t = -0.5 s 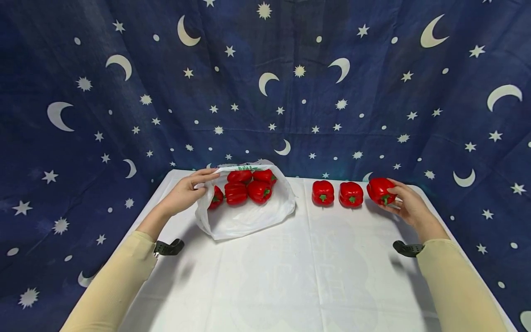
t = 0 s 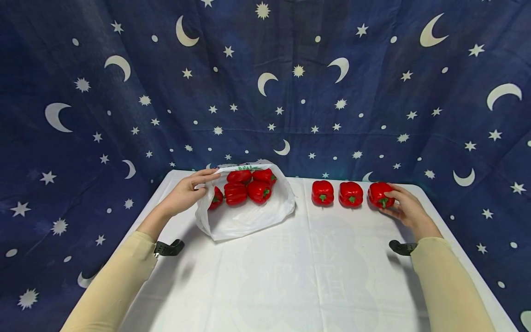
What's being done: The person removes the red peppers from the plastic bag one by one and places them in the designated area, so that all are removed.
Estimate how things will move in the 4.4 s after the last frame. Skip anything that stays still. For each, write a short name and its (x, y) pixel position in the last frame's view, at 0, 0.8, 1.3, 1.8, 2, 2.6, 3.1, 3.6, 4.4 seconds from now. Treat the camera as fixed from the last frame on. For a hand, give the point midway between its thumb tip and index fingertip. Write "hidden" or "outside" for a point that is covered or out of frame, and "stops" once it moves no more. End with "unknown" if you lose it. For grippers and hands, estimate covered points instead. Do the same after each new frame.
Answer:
right hand: (389, 187) (388, 188) (390, 189) (404, 185) (407, 182) (384, 170) (351, 171) (311, 183) (265, 198)

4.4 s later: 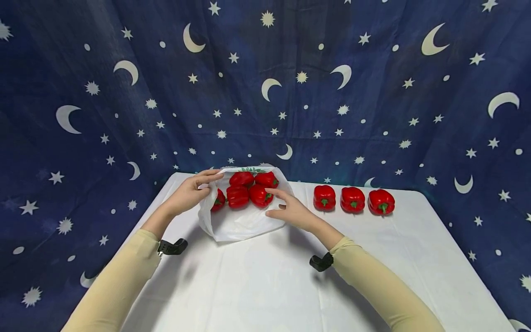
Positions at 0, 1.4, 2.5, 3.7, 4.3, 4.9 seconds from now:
red bell pepper: (261, 196) (261, 195) (261, 208) (262, 209) (263, 208) (275, 204)

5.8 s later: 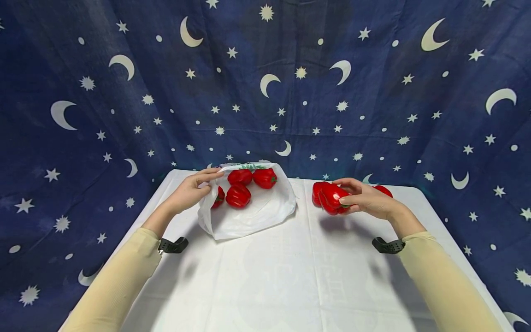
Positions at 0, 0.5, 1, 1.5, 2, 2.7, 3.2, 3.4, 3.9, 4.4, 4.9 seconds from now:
red bell pepper: (334, 199) (366, 194) (388, 194) (407, 195) (413, 199) (409, 201) stops
right hand: (339, 193) (371, 187) (394, 186) (411, 186) (420, 190) (418, 195) (416, 193) (418, 193) (427, 183) (407, 172) (366, 172)

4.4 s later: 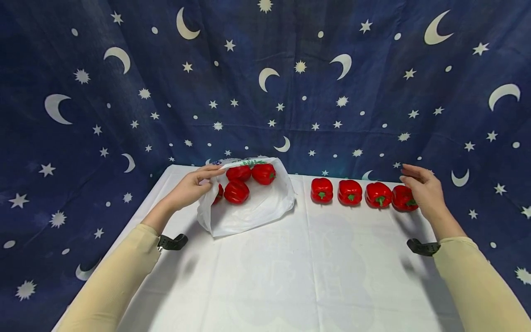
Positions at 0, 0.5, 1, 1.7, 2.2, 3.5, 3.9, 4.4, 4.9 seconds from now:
red bell pepper: (236, 192) (236, 192) (236, 192) (236, 192) (236, 192) (236, 191) (237, 192) (247, 202) (246, 202)
left hand: (218, 178) (219, 178) (220, 177) (218, 178) (217, 177) (211, 167) (210, 169) stops
right hand: (407, 169) (366, 169) (318, 184) (263, 199) (253, 194) (240, 189) (240, 189) (250, 198) (244, 199)

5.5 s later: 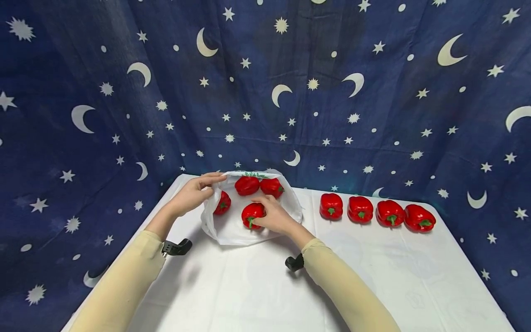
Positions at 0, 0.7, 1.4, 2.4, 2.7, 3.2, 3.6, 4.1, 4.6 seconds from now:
red bell pepper: (254, 216) (257, 216) (257, 215) (257, 215) (259, 214) (266, 214) (280, 220) (307, 225) (324, 232)
right hand: (253, 212) (259, 208) (255, 211) (254, 211) (256, 209) (264, 208) (279, 216) (306, 222) (325, 227)

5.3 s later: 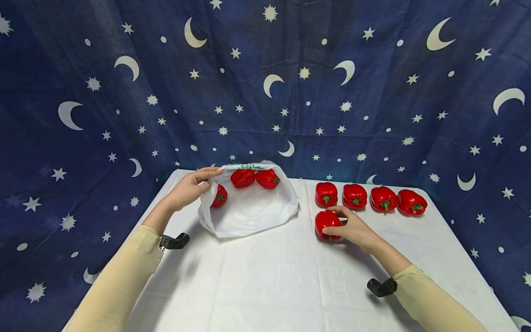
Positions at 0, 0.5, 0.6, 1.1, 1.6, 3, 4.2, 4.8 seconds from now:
right hand: (329, 221) (331, 221) (331, 221) (332, 221) (334, 220) (313, 205) (251, 205) (241, 200)

